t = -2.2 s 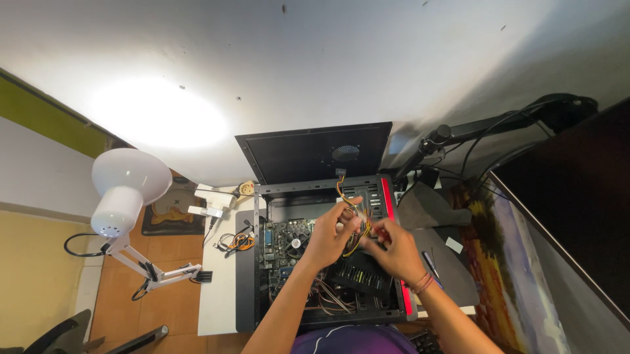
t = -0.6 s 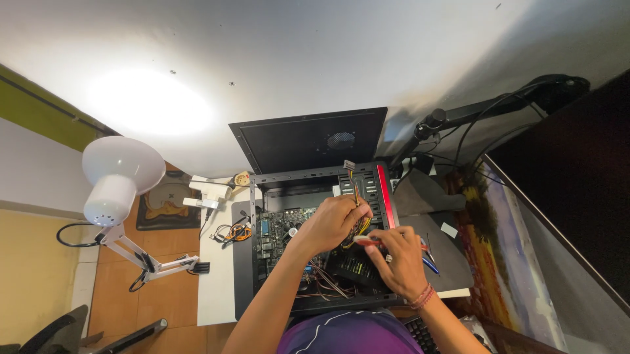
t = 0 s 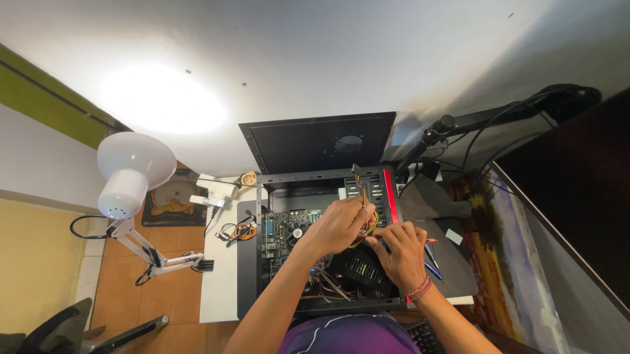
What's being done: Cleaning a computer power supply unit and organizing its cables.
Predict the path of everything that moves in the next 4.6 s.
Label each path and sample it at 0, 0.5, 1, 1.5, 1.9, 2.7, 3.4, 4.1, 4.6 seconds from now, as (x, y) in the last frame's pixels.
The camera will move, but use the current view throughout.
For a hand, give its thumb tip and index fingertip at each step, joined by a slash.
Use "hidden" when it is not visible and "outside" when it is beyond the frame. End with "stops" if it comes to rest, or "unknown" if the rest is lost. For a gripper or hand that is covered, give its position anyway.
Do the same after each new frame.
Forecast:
red and white toothbrush: (396, 239) (397, 238) (394, 240) (375, 252) (382, 240) (388, 234) (390, 233) (384, 238) (378, 239)
left hand: (371, 205)/(363, 220) (369, 228)/(358, 218) (372, 227)/(366, 218) (381, 223)/(373, 208) (358, 226)/(362, 214) (352, 239)/(355, 223) stops
right hand: (366, 240)/(373, 235) (367, 241)/(372, 237) (365, 242)/(372, 239) (352, 240)/(367, 230) (368, 225)/(370, 223) (375, 233)/(377, 229) stops

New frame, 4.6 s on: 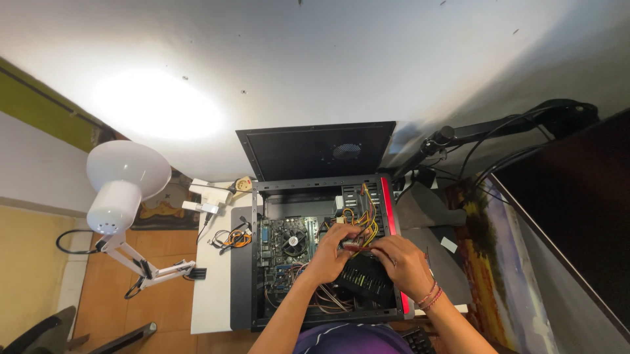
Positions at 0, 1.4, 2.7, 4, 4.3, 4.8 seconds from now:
red and white toothbrush: (379, 252) (387, 248) (392, 248) (402, 241) (403, 246) (390, 251)
left hand: (351, 252)/(360, 232) (356, 245)/(355, 222) (354, 244)/(349, 224) (363, 229)/(362, 224) (368, 225)/(362, 219) (373, 228)/(374, 217)
right hand: (378, 248)/(377, 242) (385, 247)/(386, 242) (385, 247)/(387, 243) (399, 245)/(400, 236) (402, 249)/(401, 240) (381, 248)/(385, 245)

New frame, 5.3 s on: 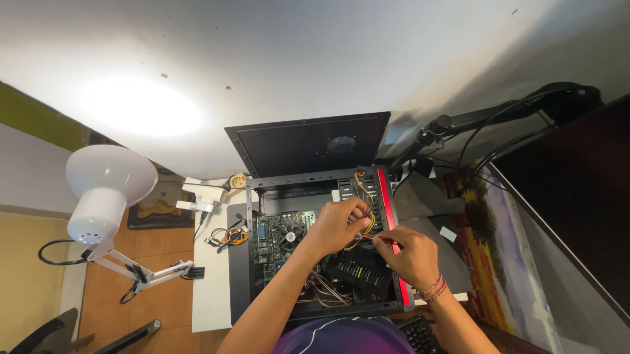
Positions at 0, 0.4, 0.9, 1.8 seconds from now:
left hand: (368, 220)/(366, 212) (371, 217)/(370, 209) (367, 211)/(374, 207) (375, 200)/(379, 200)

